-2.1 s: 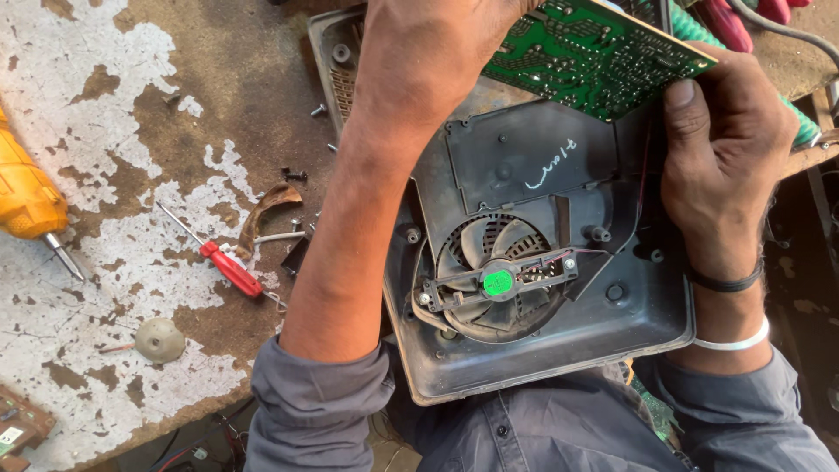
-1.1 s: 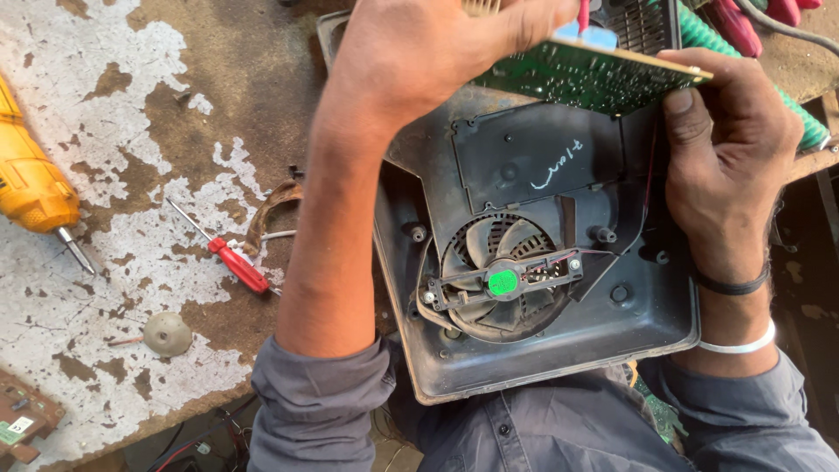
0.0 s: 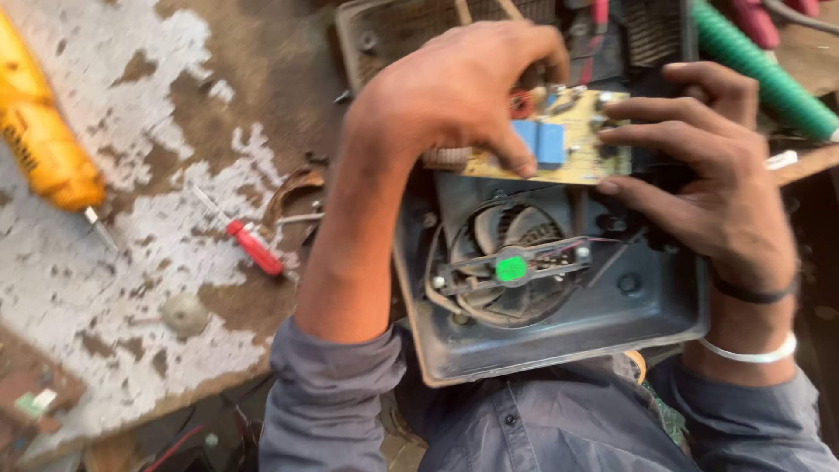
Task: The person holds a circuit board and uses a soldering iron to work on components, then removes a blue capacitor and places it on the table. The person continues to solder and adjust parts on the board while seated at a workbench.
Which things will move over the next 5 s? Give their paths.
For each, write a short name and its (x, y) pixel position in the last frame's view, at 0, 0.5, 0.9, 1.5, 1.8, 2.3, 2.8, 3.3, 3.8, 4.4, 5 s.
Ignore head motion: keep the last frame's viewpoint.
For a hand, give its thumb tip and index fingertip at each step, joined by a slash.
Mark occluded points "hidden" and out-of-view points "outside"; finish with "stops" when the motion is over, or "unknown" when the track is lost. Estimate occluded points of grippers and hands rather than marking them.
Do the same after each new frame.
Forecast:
circuit board with blue capacitors: (535, 136) (550, 114) (561, 118) (562, 128) (556, 124) (540, 135) (543, 141) (542, 137) (548, 134) (550, 137) (541, 141)
left hand: (520, 171)/(555, 77) (530, 157)/(571, 46) (534, 161)/(591, 53) (536, 164)/(586, 58) (535, 169)/(580, 59) (524, 173)/(562, 66) (522, 180)/(557, 72) (529, 173)/(561, 65) (536, 176)/(566, 68) (529, 186)/(575, 63) (540, 177)/(564, 66)
right hand: (596, 190)/(602, 135) (727, 152)/(770, 89) (833, 156)/outside outside outside (837, 176)/outside (631, 168)/(648, 109) (646, 158)/(657, 108) (647, 154)/(658, 110) (657, 152)/(665, 112) (645, 150)/(657, 118)

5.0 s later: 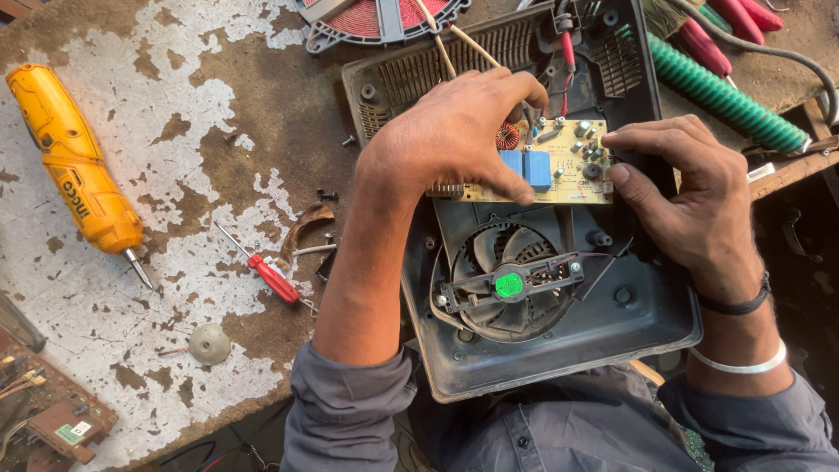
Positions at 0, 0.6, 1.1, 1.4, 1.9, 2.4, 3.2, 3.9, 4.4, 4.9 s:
circuit board with blue capacitors: (522, 163) (520, 165) (521, 166) (526, 168) (523, 169) (565, 147) (532, 170) stops
left hand: (523, 194)/(538, 103) (529, 126)/(533, 88) (537, 133)/(534, 83) (534, 139)/(529, 85) (534, 135)/(528, 83) (559, 110)/(552, 68) (534, 122)/(520, 97) (547, 106)/(520, 99) stops
right hand: (608, 168)/(615, 141) (610, 168)/(615, 140) (577, 217)/(587, 146) (579, 212)/(586, 151) (578, 214)/(587, 154) (616, 193)/(604, 190) (554, 163)/(547, 104) (586, 125)/(580, 96) (599, 123)/(580, 92) (591, 134)/(569, 109)

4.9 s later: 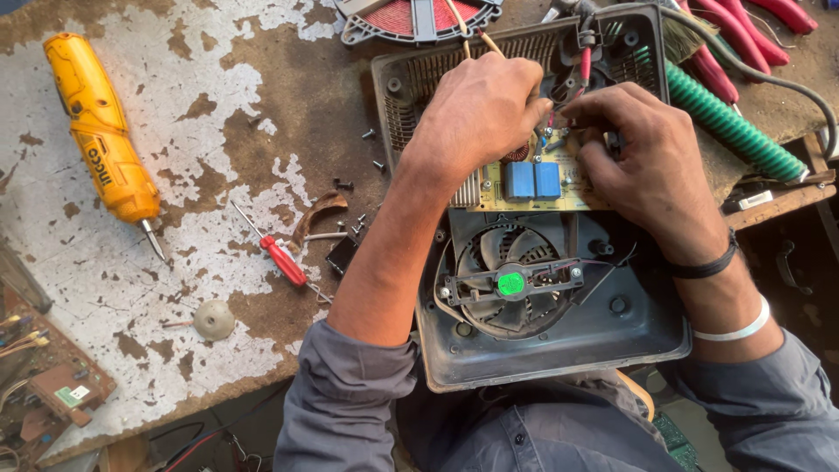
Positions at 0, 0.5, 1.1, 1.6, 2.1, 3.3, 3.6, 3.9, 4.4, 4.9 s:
right hand: (589, 134)/(570, 109) (587, 141)/(569, 120) (584, 139)/(563, 113) (581, 137)/(563, 110) (578, 137)/(567, 112) (560, 152)/(553, 113) (549, 172)/(545, 139) (535, 213)/(539, 147) (533, 220)/(522, 135) (531, 220)/(522, 139)

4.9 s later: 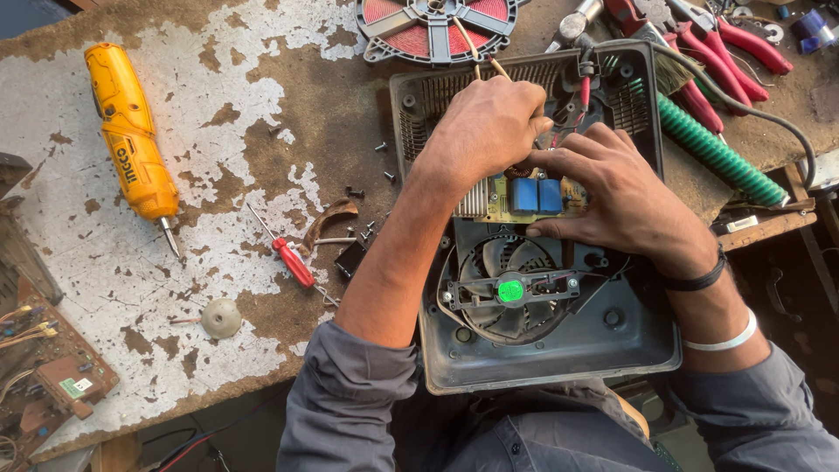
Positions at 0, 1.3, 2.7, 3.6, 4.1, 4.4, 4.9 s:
right hand: (533, 236)/(527, 160) (522, 231)/(517, 157) (544, 225)/(539, 169) (548, 212)/(544, 167) stops

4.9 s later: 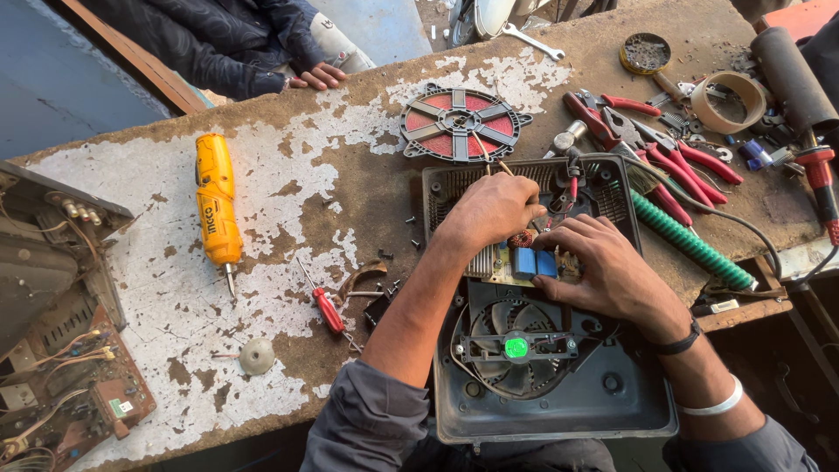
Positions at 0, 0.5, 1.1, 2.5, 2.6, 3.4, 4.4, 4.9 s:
right hand: (541, 285)/(538, 247) (543, 286)/(540, 248) (542, 287)/(540, 246) (537, 287)/(537, 248) (537, 287)/(537, 248) (537, 288)/(537, 248) (535, 293)/(535, 251) (532, 303)/(529, 236)

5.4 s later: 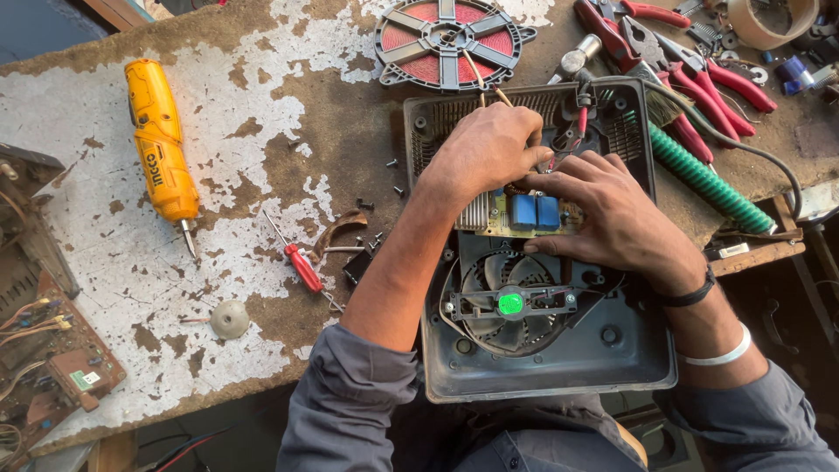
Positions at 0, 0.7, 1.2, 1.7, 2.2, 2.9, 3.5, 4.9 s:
circuit board with blue capacitors: (532, 203) (534, 206) (534, 205) (534, 205) (536, 210) (535, 207) (535, 207) (553, 157)
left hand: (550, 154)/(527, 150) (551, 157)/(528, 152) (549, 156)/(529, 153) (525, 195)/(531, 159) (535, 193)/(528, 158) (536, 194)/(534, 164) (535, 185)/(532, 154) (540, 84)/(511, 135)
right hand: (530, 253)/(529, 181) (535, 251)/(553, 184) (534, 250)/(540, 173) (536, 251)/(541, 173) (536, 251)/(545, 172) (537, 249)/(546, 171) (535, 251)/(544, 171) (605, 158)/(602, 145)

